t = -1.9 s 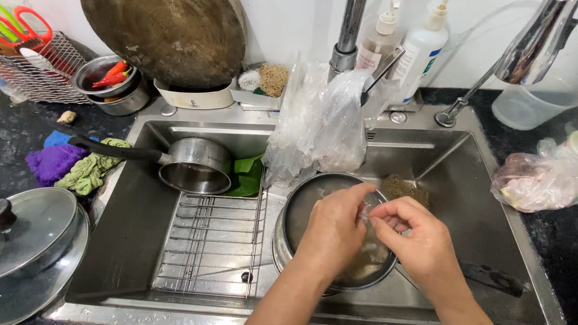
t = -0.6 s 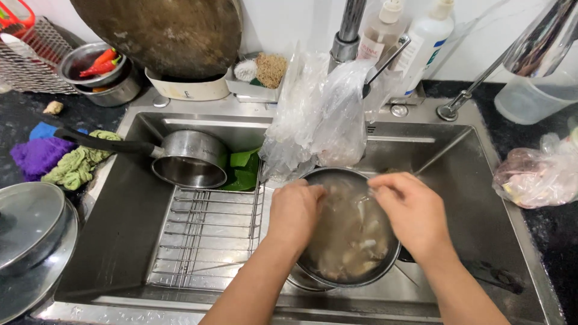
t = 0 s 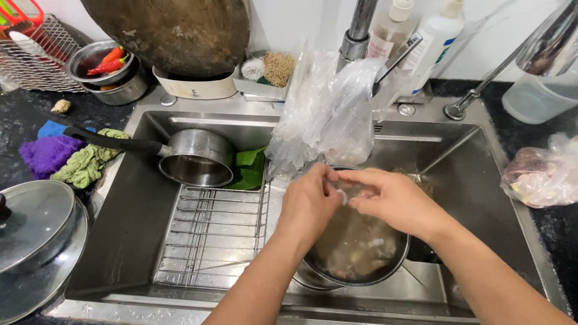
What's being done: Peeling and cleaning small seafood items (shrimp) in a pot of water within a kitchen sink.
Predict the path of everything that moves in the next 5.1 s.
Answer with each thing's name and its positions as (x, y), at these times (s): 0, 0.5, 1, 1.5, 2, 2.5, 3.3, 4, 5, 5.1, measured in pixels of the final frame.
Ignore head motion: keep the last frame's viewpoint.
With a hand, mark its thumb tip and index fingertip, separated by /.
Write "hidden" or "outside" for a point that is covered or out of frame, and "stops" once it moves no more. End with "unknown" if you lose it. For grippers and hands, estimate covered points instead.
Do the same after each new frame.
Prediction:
small translucent gray shrimp: hidden hidden hidden (357, 244) (343, 211) (343, 216) (351, 219) (347, 223) (351, 227) (352, 227)
left hand: (337, 194)/(332, 181) (369, 238)/(360, 230) (347, 261)/(345, 252) (358, 248)/(344, 240) (345, 218)/(344, 208) (341, 215)/(342, 209) (348, 224)/(342, 222) (343, 218)/(333, 223) (349, 235)/(342, 225) (349, 234)/(342, 224)
right hand: (356, 203)/(339, 178) (525, 222)/(514, 209) (481, 263)/(468, 240) (365, 262)/(348, 240) (356, 249)/(353, 237) (362, 195)/(358, 171) (360, 227)/(355, 215) (355, 215)/(352, 215) (360, 184)/(352, 175) (360, 185)/(351, 176)

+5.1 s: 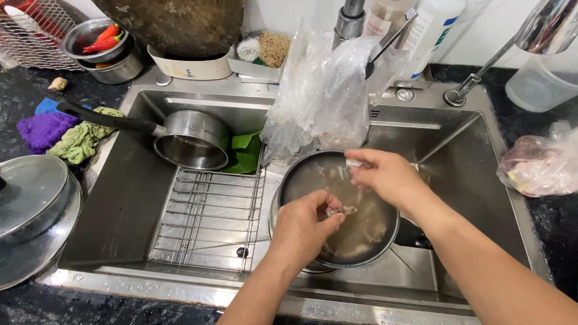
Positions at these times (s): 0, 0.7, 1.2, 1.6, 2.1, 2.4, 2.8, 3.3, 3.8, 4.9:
small translucent gray shrimp: (344, 210) (335, 207) (338, 206) (338, 203) (344, 199) (349, 196) (354, 192) (358, 196) (378, 206) (359, 206)
left hand: (341, 218)/(335, 208) (340, 213)/(330, 202) (340, 214)/(331, 204) (340, 212)/(332, 204) (324, 208)/(323, 203) (328, 199)/(330, 197) (347, 199)/(344, 189) (350, 203)/(347, 200) (322, 203)/(320, 193) (354, 195)/(354, 197)
right hand: (356, 171)/(347, 162) (349, 207)/(341, 202) (351, 203)/(340, 201) (350, 200)/(342, 198) (352, 183)/(344, 172) (358, 190)/(346, 178) (358, 204)/(348, 197) (362, 198)/(361, 194) (388, 196)/(386, 191) (364, 201)/(362, 192)

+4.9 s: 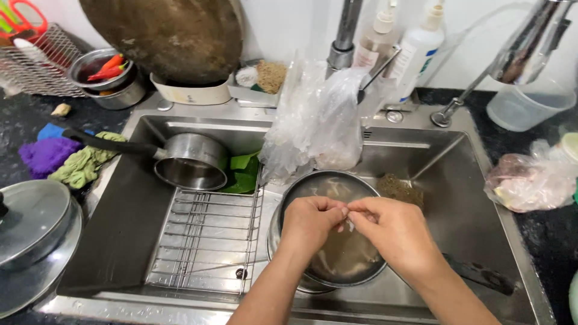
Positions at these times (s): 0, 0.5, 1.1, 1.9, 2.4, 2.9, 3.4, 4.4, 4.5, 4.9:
small translucent gray shrimp: (350, 221) (330, 218) (346, 219) (333, 204) (340, 208) (344, 207) (333, 196) (340, 214) (340, 213) (351, 212)
left hand: (344, 210)/(345, 212) (327, 209)/(327, 215) (337, 215)/(337, 208) (329, 203)/(328, 198) (336, 207)/(336, 202) (336, 207)/(336, 200) (328, 198)/(329, 189) (335, 205)/(330, 183) (335, 204)/(331, 181) (323, 189)/(323, 177)
right hand: (353, 216)/(351, 207) (336, 218)/(334, 214) (351, 211)/(342, 212) (343, 208)/(335, 199) (347, 209)/(338, 201) (356, 207)/(345, 204) (362, 205)/(352, 201) (348, 208)/(341, 207) (348, 208)/(340, 207) (360, 207)/(350, 206)

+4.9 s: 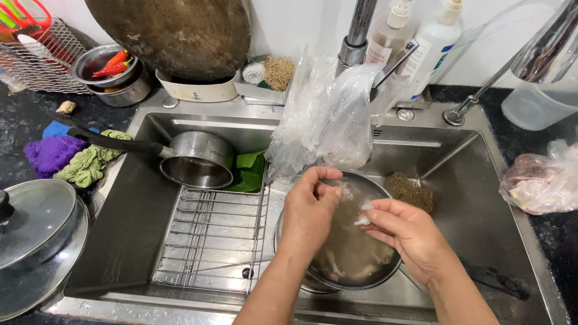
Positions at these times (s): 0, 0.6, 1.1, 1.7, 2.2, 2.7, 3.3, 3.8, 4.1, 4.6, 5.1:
left hand: (338, 193)/(337, 180) (365, 210)/(363, 203) (363, 216)/(364, 208) (368, 223)/(366, 204) (365, 218)/(365, 208) (365, 221)/(364, 207) (362, 220)/(363, 207) (359, 215)/(361, 204) (355, 210)/(358, 200) (351, 211)/(350, 203) (346, 210)/(354, 202)
right hand: (374, 212)/(364, 210) (384, 210)/(371, 208) (378, 221)/(371, 214) (386, 214)/(374, 218) (379, 218)/(369, 216) (382, 213)/(369, 218) (371, 219)/(367, 214) (382, 214)/(374, 214) (385, 215)/(377, 213) (375, 215)/(366, 208) (375, 214)/(369, 208)

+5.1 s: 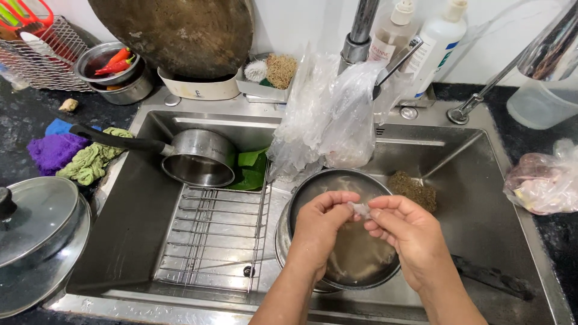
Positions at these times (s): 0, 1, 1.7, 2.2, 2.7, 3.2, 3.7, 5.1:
small translucent gray shrimp: (360, 210) (366, 220) (367, 224) (365, 219) (363, 217) (362, 214) (336, 221) (364, 219)
left hand: (349, 208)/(357, 200) (358, 214)/(365, 214) (361, 226)/(359, 217) (356, 218)/(358, 212) (351, 212)/(356, 208) (347, 211)/(354, 204) (339, 221)/(341, 214) (336, 222)/(339, 219)
right hand: (378, 212)/(372, 206) (385, 224)/(372, 216) (379, 226)/(371, 219) (384, 218)/(369, 218) (381, 216)/(368, 217) (387, 210)/(372, 218) (362, 236)/(362, 228) (364, 223)/(365, 216)

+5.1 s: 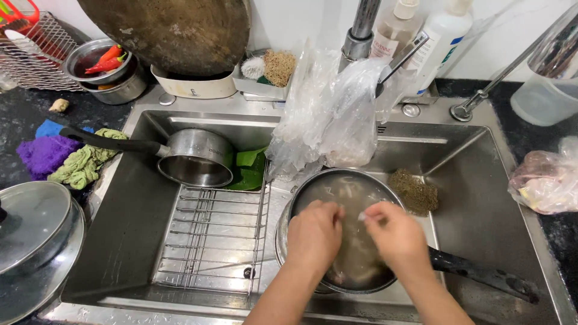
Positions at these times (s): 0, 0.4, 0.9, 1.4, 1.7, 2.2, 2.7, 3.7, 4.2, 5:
thin pale shrimp shell piece: hidden hidden hidden (356, 248) (333, 204) hidden hidden hidden hidden hidden
small gray shrimp: hidden hidden hidden hidden hidden hidden hidden (359, 233) (351, 232) (344, 215)
left hand: (335, 221)/(338, 217) (335, 260)/(330, 253) (345, 269)/(332, 257) (348, 250)/(350, 242) (328, 207)/(326, 200) (331, 224)/(335, 217) (332, 264)/(331, 254) (353, 239)/(348, 230) (344, 231)/(338, 232) (342, 216)/(339, 219)

